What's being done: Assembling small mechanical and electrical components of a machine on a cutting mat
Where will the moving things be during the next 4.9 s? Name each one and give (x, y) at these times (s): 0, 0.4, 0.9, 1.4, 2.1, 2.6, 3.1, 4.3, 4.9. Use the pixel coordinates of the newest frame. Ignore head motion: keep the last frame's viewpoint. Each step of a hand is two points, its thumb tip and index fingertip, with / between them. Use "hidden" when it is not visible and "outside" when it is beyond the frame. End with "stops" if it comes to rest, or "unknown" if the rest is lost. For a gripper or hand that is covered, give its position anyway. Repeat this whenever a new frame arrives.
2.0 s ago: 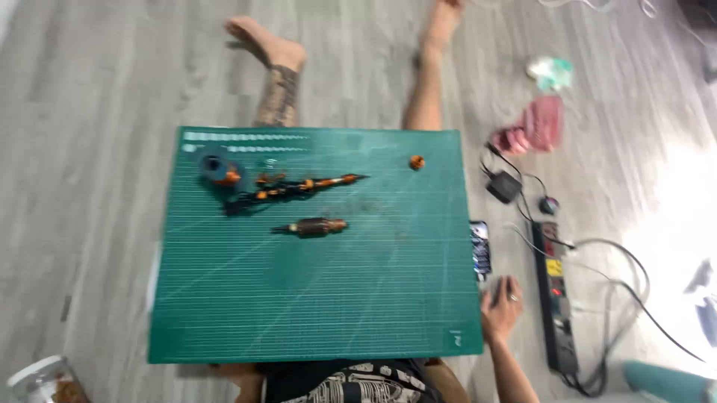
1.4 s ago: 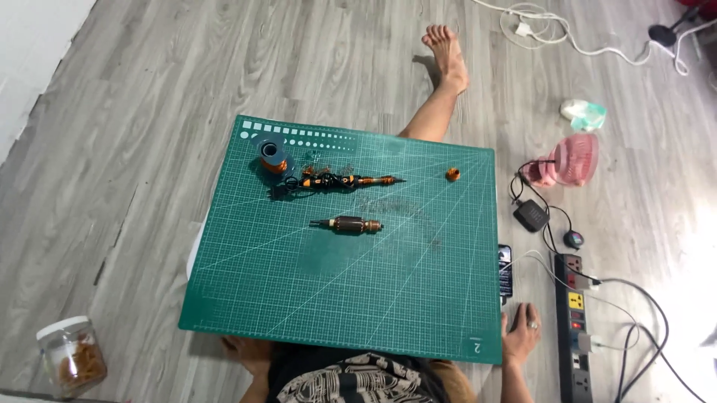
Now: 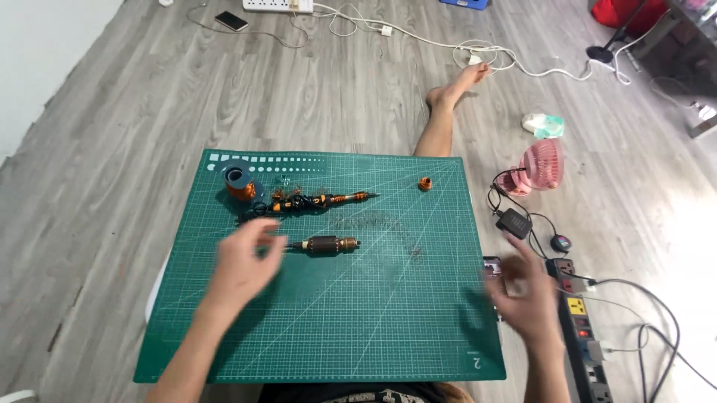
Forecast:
thin coiled copper wire: (383, 224) (383, 224) (365, 207) (364, 203) (368, 214) (373, 221) (367, 226) (360, 221) (369, 220)
left hand: (279, 243)/(274, 222) (327, 225)/(316, 208) (341, 227)/(332, 206) (349, 224)/(346, 207) (342, 215)/(347, 199) (359, 228)/(359, 210) (363, 233)/(367, 212) (350, 220)/(366, 194) (356, 222)/(364, 202)
right hand: (495, 277)/(505, 236) (430, 265)/(413, 216) (414, 237)/(393, 196) (398, 211)/(385, 183) (401, 217)/(390, 201) (387, 222)/(389, 210) (369, 227)/(369, 212) (368, 229)/(363, 218) (380, 220)/(381, 215)

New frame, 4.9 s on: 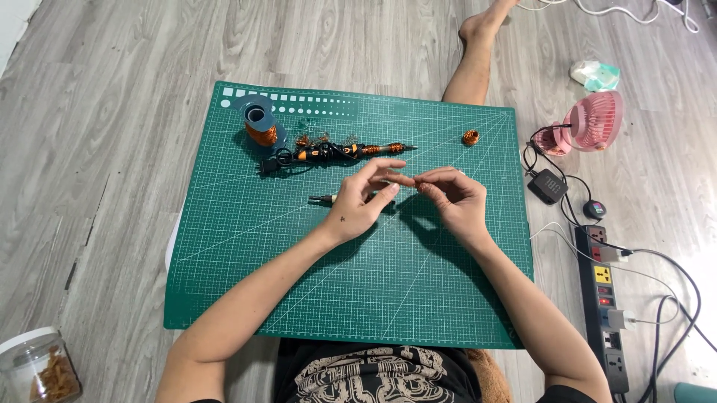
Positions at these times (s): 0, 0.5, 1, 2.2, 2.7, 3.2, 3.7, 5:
thin coiled copper wire: (408, 185) (407, 178) (408, 198) (418, 187) (414, 177) (410, 181) (411, 186) (415, 205)
left hand: (397, 186)/(407, 164) (388, 172)/(391, 162) (401, 196)/(399, 173) (406, 204)/(405, 175) (398, 189)/(392, 165) (402, 197)/(398, 171) (406, 201)/(402, 175) (417, 221)/(416, 183)
right hand: (420, 185)/(422, 181) (431, 179)/(433, 174) (434, 178)/(434, 175) (470, 171)/(469, 165) (452, 177)/(454, 170) (446, 184)/(444, 150) (430, 191)/(432, 184) (410, 203)/(416, 189)

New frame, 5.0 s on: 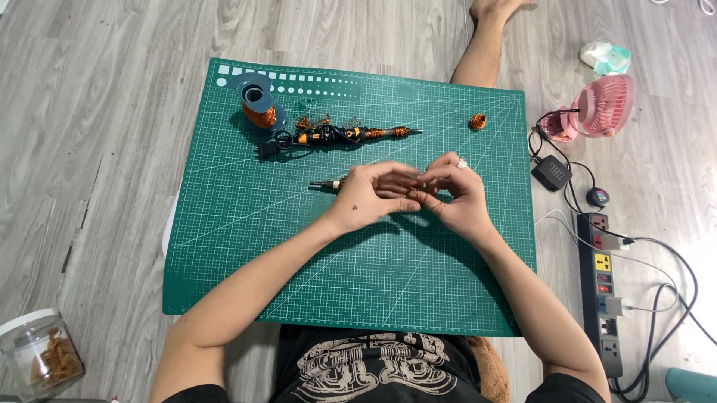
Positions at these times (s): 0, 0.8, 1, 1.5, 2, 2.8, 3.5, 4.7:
thin coiled copper wire: (418, 194) (429, 203) (430, 201) (426, 212) (431, 194) (483, 170) (530, 187) (430, 189)
left hand: (420, 210)/(419, 172) (428, 217)/(427, 158) (430, 212)/(427, 170) (437, 227)/(438, 168) (431, 202)/(419, 180) (310, 127)/(309, 129) (207, 165)/(188, 142) (431, 193)/(432, 178)
right hand: (412, 191)/(419, 178) (409, 185)/(419, 184) (411, 183)/(425, 185) (402, 195)/(413, 191) (417, 181)/(425, 178) (476, 152)/(489, 165) (518, 172)/(534, 189) (417, 169)/(432, 176)

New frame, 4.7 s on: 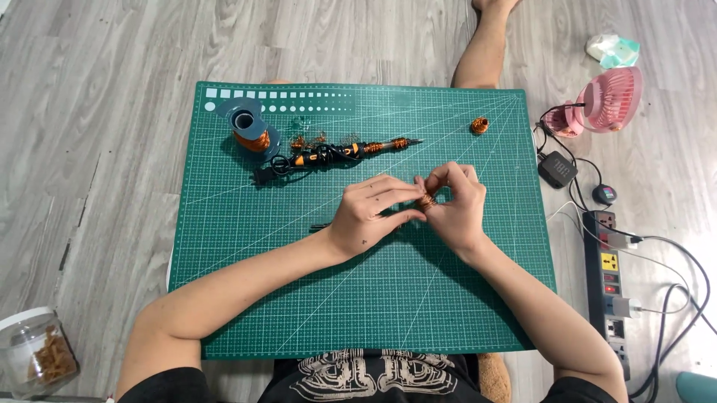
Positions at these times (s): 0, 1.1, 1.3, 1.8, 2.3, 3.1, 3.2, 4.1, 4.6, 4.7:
thin coiled copper wire: (427, 201) (423, 198) (428, 198) (429, 214) (434, 218) hidden hidden (409, 187) stops
left hand: (427, 208)/(428, 194) (420, 199)/(418, 202) (419, 199)/(421, 203) (432, 224)/(435, 207) (433, 235)/(438, 218) (431, 232)/(435, 223) (430, 231)/(432, 224) (420, 193)/(418, 179) stops
right hand: (414, 178)/(429, 187) (417, 186)/(421, 183) (417, 187)/(420, 188) (404, 208)/(430, 211) (406, 222)/(434, 214) (398, 219)/(415, 206) (398, 217)/(413, 204) (419, 193)/(420, 189) (409, 187)/(405, 185) (413, 184)/(408, 183)

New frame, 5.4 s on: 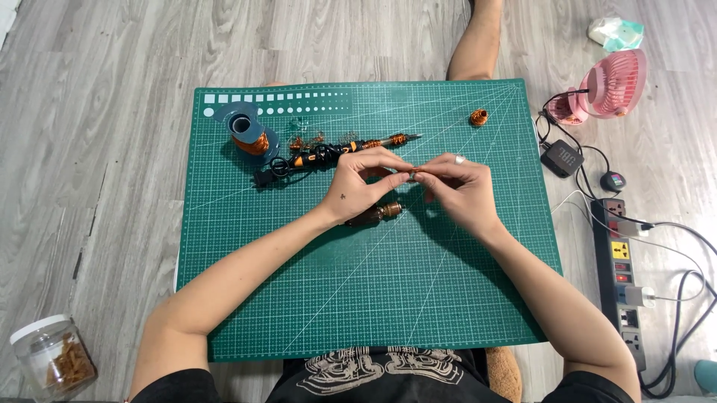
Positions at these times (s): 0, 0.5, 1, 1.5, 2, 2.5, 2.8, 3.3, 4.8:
thin coiled copper wire: (412, 175) (416, 174) (414, 179) (414, 180) (412, 186) (418, 190) (419, 190) (418, 189) (402, 164)
left hand: (407, 174)/(412, 165) (410, 182)/(415, 169) (415, 195)/(412, 177) (414, 186)/(411, 178) (417, 193)/(412, 192) (422, 201)/(416, 204) (420, 203)/(411, 206) (423, 204)/(415, 206) (402, 166)/(401, 173)
right hand: (417, 175)/(416, 170) (421, 176)/(418, 171) (421, 176)/(419, 174) (420, 177)/(417, 176) (419, 182)/(416, 178) (423, 186)/(421, 181) (425, 187)/(423, 184) (428, 181)/(426, 178) (439, 175)/(456, 174)

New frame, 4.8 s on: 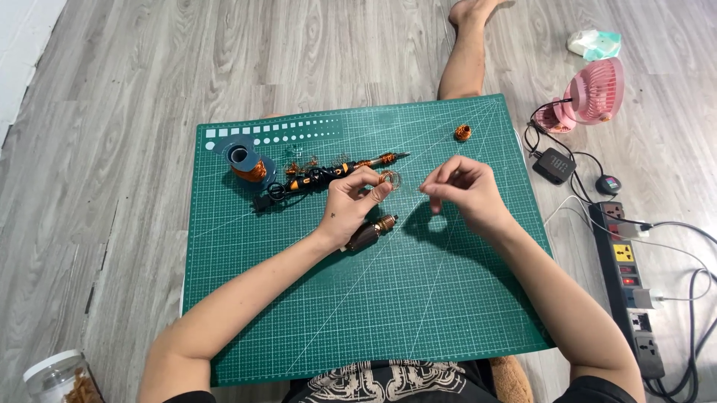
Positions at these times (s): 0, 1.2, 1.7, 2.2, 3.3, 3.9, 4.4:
thin coiled copper wire: (391, 181) (402, 203) (405, 206) (407, 213) (404, 214) (386, 186) (384, 182)
left hand: (391, 183)/(391, 189) (409, 213)/(402, 216) (412, 217)/(409, 223) (405, 217)/(403, 235) (404, 221)/(392, 233) (393, 193)/(386, 206) (387, 182)/(398, 191)
right hand: (427, 189)/(442, 187) (410, 207)/(406, 186) (412, 200)/(398, 196) (414, 211)/(404, 208) (413, 199)/(419, 203) (402, 206)/(390, 195) (396, 211)/(385, 206)

